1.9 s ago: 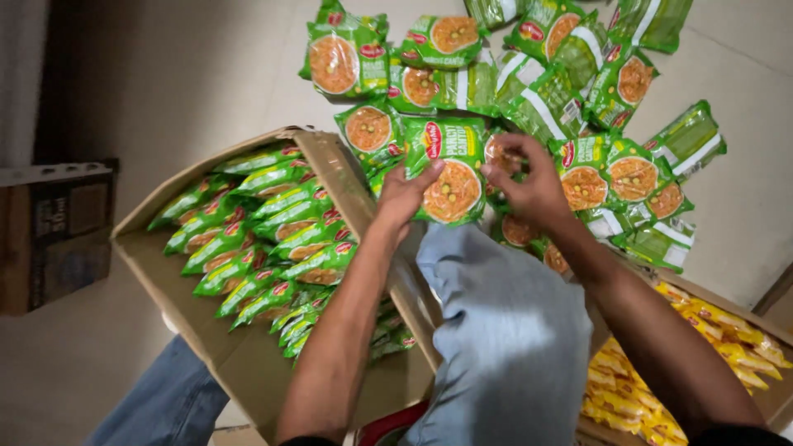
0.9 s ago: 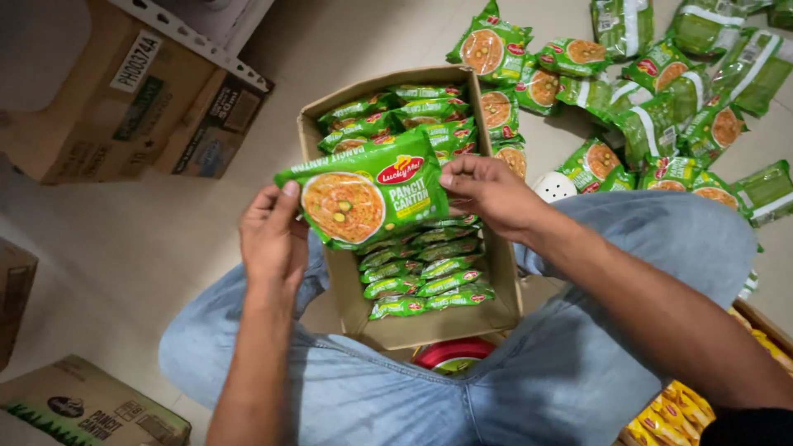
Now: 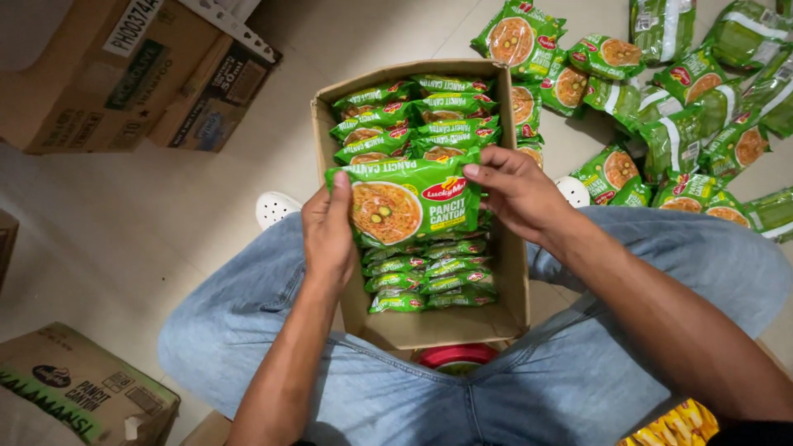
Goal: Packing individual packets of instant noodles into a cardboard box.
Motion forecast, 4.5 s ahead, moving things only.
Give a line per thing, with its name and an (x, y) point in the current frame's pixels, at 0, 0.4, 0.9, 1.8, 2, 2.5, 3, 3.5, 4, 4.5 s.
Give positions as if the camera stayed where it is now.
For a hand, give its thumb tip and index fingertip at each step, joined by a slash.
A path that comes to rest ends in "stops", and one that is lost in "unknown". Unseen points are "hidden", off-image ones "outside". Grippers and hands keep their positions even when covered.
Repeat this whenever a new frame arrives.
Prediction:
green instant noodle packet: (409, 201) (430, 167) (435, 161) (410, 200) (406, 196) (435, 214) (451, 216) stops
left hand: (339, 178)/(364, 180) (384, 198)/(382, 174) (376, 191)/(377, 197) (397, 215)/(393, 182) (395, 211)/(389, 179) (418, 224)/(406, 199) (436, 225)/(436, 204) (434, 221)/(437, 200) (442, 219)/(438, 200) (442, 218)/(442, 197)
right hand: (472, 168)/(471, 170) (513, 130)/(492, 121) (469, 172)/(465, 138) (449, 213)/(439, 176) (449, 200)/(437, 177) (468, 210)/(469, 190) (489, 211)/(484, 192) (478, 209)/(482, 212) (476, 213)/(474, 203) (474, 221)/(471, 211)

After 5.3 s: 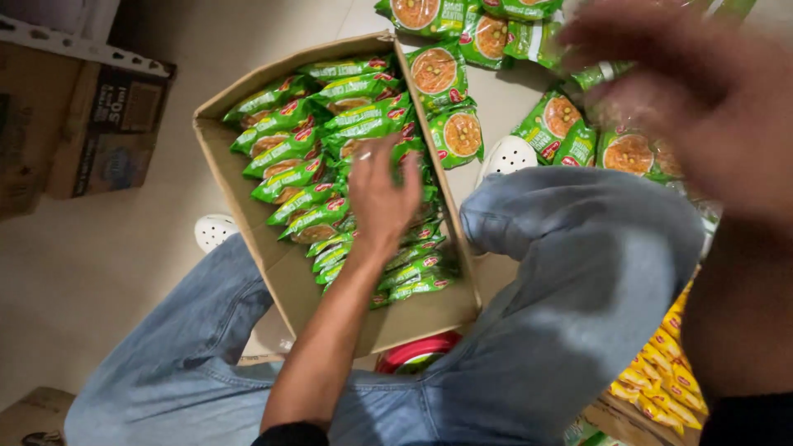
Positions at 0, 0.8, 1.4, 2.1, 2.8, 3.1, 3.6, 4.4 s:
green instant noodle packet: (457, 134) (441, 133) (519, 68) (317, 238) (306, 253) (311, 243) (295, 235) (291, 245)
left hand: (412, 153)/(397, 133) (459, 144)/(419, 138) (499, 54)/(482, 50) (283, 219)/(272, 207) (264, 255)/(269, 244) (276, 265)/(277, 258) (250, 238)/(248, 229) (299, 272)/(277, 229)
right hand: (593, 108)/(575, 32) (457, 149)/(458, 142) (537, 85)/(526, 79) (349, 261)/(331, 214) (335, 259)/(316, 239) (335, 251)/(320, 231) (331, 248)/(310, 219) (327, 239)/(308, 210)

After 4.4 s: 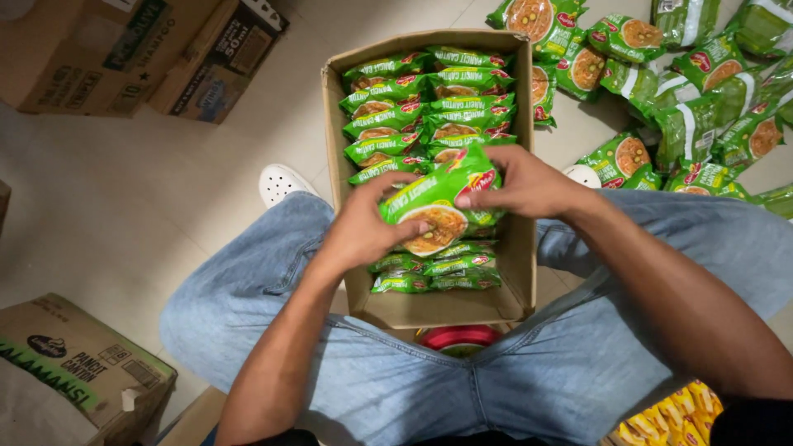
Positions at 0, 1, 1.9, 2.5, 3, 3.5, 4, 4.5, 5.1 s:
green instant noodle packet: (440, 198) (451, 160) (451, 151) (417, 212) (410, 216) (411, 217) (411, 216) (411, 215) (408, 208)
left hand: (426, 226)/(416, 185) (394, 186)/(394, 172) (376, 182)/(373, 193) (408, 223)/(392, 173) (388, 229)/(395, 205) (384, 219)/(397, 202) (384, 218)/(389, 202) (401, 235)/(392, 225) (407, 231)/(396, 221)
right hand: (461, 204)/(447, 177) (486, 147)/(469, 131) (490, 140)/(475, 116) (433, 211)/(429, 187) (425, 228)/(422, 203) (434, 232)/(422, 204) (427, 233)/(428, 199) (427, 259)/(421, 232) (430, 248)/(424, 211)

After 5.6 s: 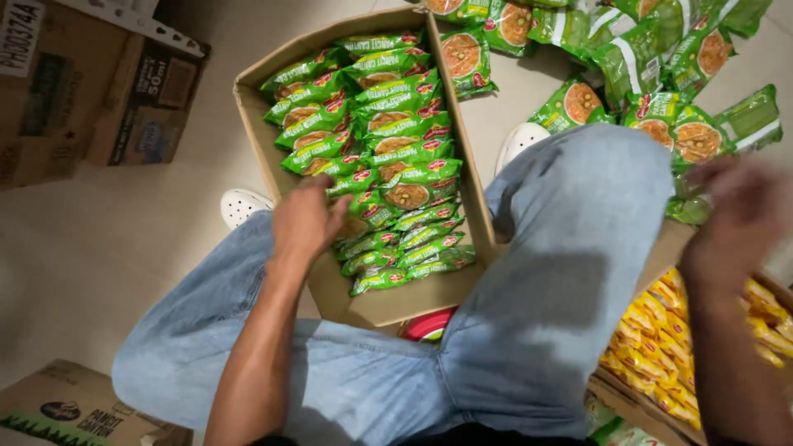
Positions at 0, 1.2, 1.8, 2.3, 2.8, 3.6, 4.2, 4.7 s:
green instant noodle packet: (652, 121) (652, 121) (586, 126) (559, 50) (291, 159) (301, 194) (306, 198) (296, 209)
left hand: (351, 200)/(332, 190) (398, 163)/(387, 143) (570, 142)/(547, 109) (536, 78)/(527, 30) (267, 195)/(267, 184) (260, 208)/(259, 204) (258, 212)/(263, 207) (244, 218)/(247, 216)
right hand: (721, 193)/(714, 197) (604, 224)/(601, 234) (595, 139)/(598, 148) (618, 56)/(616, 10) (366, 119)/(360, 107) (368, 163)/(369, 153) (370, 154)/(357, 145) (373, 162)/(373, 161)

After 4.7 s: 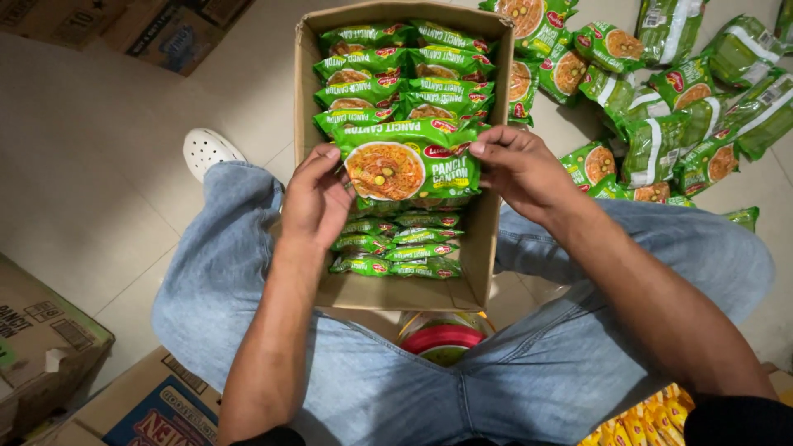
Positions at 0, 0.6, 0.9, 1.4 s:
green instant noodle packet: (409, 161) (414, 155) (421, 177) (425, 169)
left hand: (331, 152)/(335, 152) (328, 144)/(337, 145) (334, 153)/(341, 153) (350, 158)/(346, 137)
right hand: (480, 145)/(479, 144) (498, 128)/(483, 120) (469, 164)/(452, 148) (476, 144)/(459, 130)

